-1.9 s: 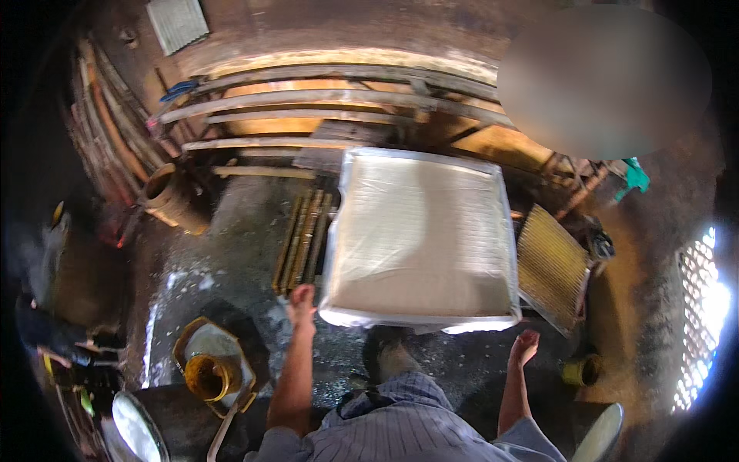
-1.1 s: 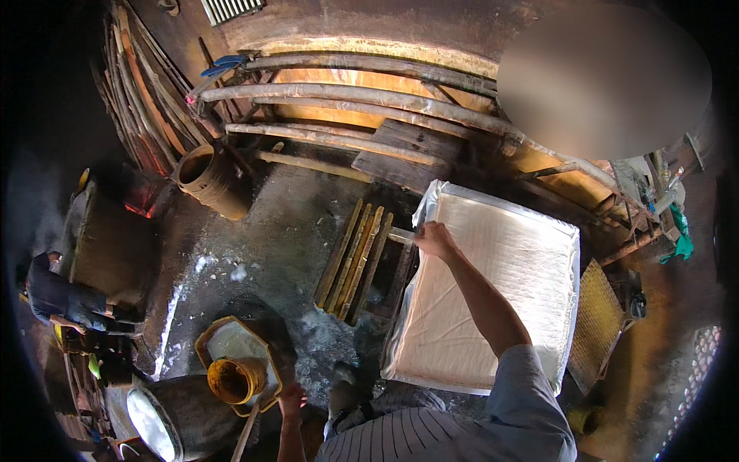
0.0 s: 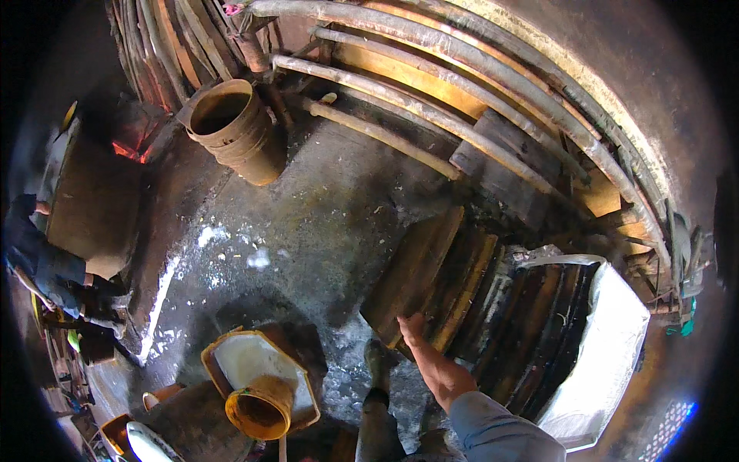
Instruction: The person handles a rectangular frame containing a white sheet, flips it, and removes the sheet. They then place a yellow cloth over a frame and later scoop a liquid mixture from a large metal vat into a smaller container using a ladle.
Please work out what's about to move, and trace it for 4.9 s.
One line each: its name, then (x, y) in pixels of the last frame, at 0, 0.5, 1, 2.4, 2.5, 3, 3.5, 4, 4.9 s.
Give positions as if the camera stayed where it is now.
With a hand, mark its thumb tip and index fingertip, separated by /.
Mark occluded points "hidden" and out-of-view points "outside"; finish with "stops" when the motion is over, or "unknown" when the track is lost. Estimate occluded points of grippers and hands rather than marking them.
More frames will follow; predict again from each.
white cheesecloth: (583, 346) (583, 346) (583, 346) (583, 346) (583, 346) (544, 338) (509, 354) (524, 387) (545, 381)
brown wooden board with two battens: (410, 275) (542, 356) (601, 409) (615, 371) (617, 383) (617, 383) (605, 388) (620, 385) (615, 402)
left hand: (307, 441)/(314, 438) (385, 393)/(398, 394) (514, 431)/(496, 434) (592, 371)/(589, 352) (589, 381)/(582, 365) (511, 447)/(509, 448) (514, 445)/(496, 446) (526, 451)/(526, 449) (604, 421)/(616, 401)
right hand: (399, 316)/(412, 311) (610, 354)/(603, 345) (595, 446)/(588, 452) (622, 336)/(634, 322) (617, 297)/(624, 283) (605, 246)/(604, 243) (608, 362)/(616, 349) (611, 395)/(611, 383) (601, 419)/(598, 413)

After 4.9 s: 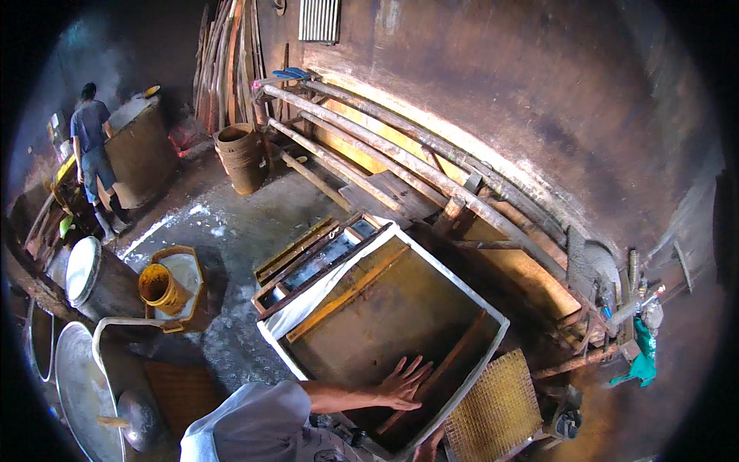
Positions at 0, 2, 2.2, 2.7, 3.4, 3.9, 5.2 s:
white cheesecloth: (318, 289) (279, 381) (334, 307) stops
black perforated press board: hidden (340, 306) (345, 309) (340, 309) (360, 294) (564, 397) (506, 408)
left hand: (418, 404)/(431, 373) (201, 303)/(198, 298) (228, 290)/(231, 293) (273, 257)/(273, 267) (262, 237)/(272, 239) (429, 378)/(433, 372) (472, 394)/(472, 379)
right hand: (422, 410)/(423, 407) (389, 441)/(394, 443) (402, 441)/(401, 443) (423, 357)/(418, 363) (445, 371)/(433, 361) unknown

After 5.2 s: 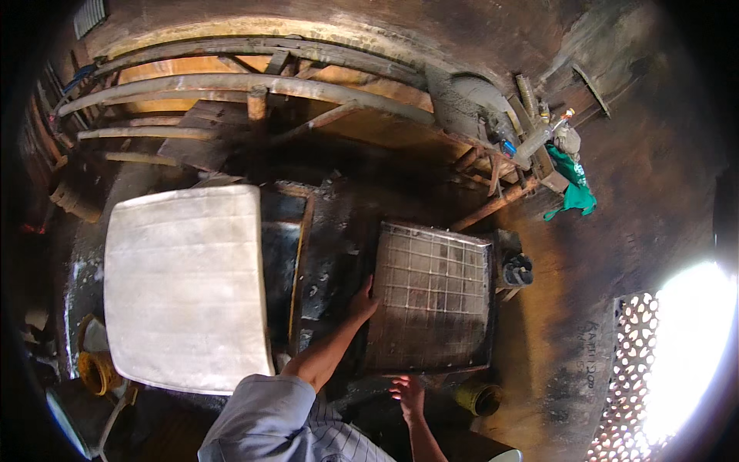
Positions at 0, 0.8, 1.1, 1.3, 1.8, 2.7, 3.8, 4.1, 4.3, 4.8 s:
white cheesecloth: (185, 289) (185, 289) (185, 289) (203, 286) (197, 281) (224, 263) (403, 273) (393, 261) (356, 285) (356, 285)
black perforated press board: (431, 298) (418, 283) stops
left hand: (381, 300)/(373, 281) (151, 327)/(135, 305) (156, 334)/(140, 310) (162, 354)/(148, 324) (126, 329)/(131, 322) (202, 419)/(206, 406) outside/(489, 449) (364, 420)/(366, 405) (200, 379)/(205, 375) (130, 348)/(127, 338)
right hand: (399, 382)/(400, 375) (347, 355)/(346, 356) (124, 236)/(121, 228) (114, 237)/(117, 229) (107, 197)/(110, 194) (188, 154)/(187, 151) (508, 213)/(488, 205) (446, 245)/(436, 237) (349, 302)/(348, 291) (277, 357)/(288, 338)

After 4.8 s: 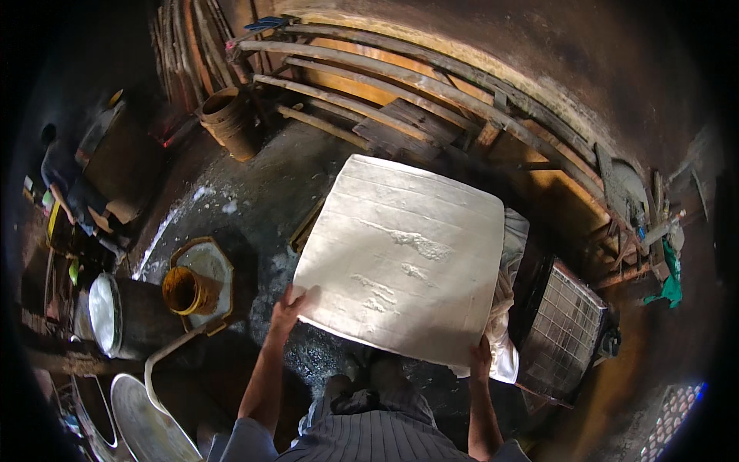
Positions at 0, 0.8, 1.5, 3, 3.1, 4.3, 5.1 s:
white tofu slab: (402, 260) (400, 249) (238, 168) (62, 280) (62, 283) (48, 342) hidden
left hand: (301, 292)/(296, 281) (349, 228)/(341, 213) (207, 168)/(209, 169) (64, 304)/(71, 314) (62, 311)/(69, 320) (52, 359)/(57, 364) unknown
right hand: (476, 343)/(483, 330) (498, 276)/(501, 275) (296, 122)/(305, 124) (61, 256)/(62, 255) (58, 264)/(60, 263) (42, 323)/(43, 322) unknown

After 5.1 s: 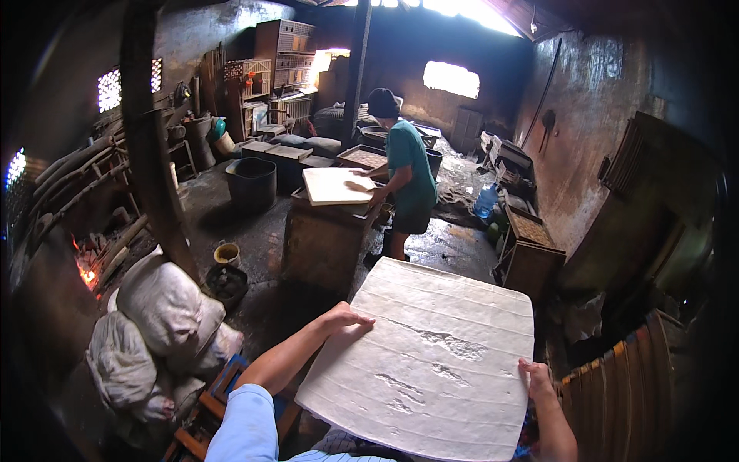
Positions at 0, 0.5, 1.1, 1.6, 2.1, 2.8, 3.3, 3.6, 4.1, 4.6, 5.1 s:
white tofu slab: (427, 358) (486, 235) (499, 198) (472, 162) (436, 138) (392, 133) (379, 144) (383, 149) (384, 146) hidden hidden
left hand: (375, 320)/(358, 323) (461, 230)/(447, 234) (484, 195)/(475, 200) (459, 165)/(451, 169) (419, 147)/(412, 150) (386, 152)/(382, 162) (387, 159)/(387, 165) (388, 161)/(387, 171) (448, 201)/(447, 203) (496, 236)/(495, 239) (499, 282)/(497, 280)
right hand: (521, 361)/(520, 362) (550, 272)/(550, 276) (548, 222)/(549, 225) (511, 176)/(511, 179) (458, 148)/(459, 151) (385, 140)/(386, 142) (357, 154)/(356, 155) (356, 150)/(353, 150) (401, 173)/(400, 174) (462, 253)/(461, 254) (402, 290)/(401, 291)

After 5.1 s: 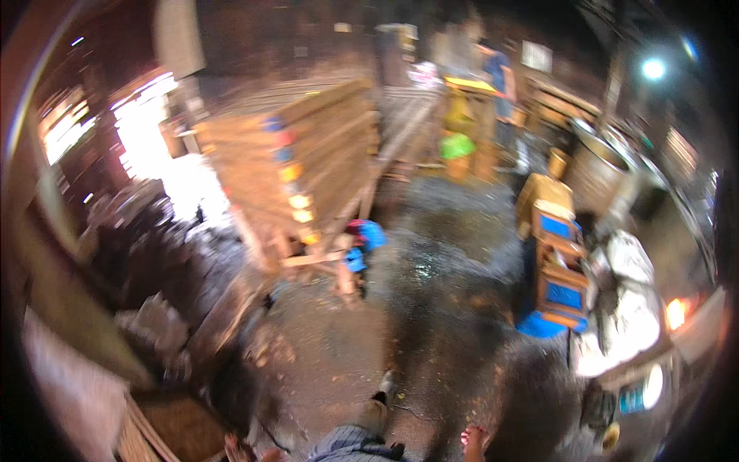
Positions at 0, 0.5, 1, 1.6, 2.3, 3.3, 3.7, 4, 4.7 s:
left hand: (286, 439)/(288, 442) (449, 184)/(448, 187) (412, 213)/(412, 217) (491, 132)/(490, 134) (495, 142)/(495, 144) (580, 135)/(581, 140) (588, 156)/(589, 157) (588, 161)/(588, 162) (585, 128)/(585, 130)
right hand: (468, 428)/(471, 427) (496, 358)/(498, 359) (551, 143)/(552, 145) (567, 114)/(567, 113) (566, 146)/(566, 147) (588, 154)/(588, 153) (590, 139)/(590, 140) (584, 137)/(584, 138) (592, 109)/(590, 105)

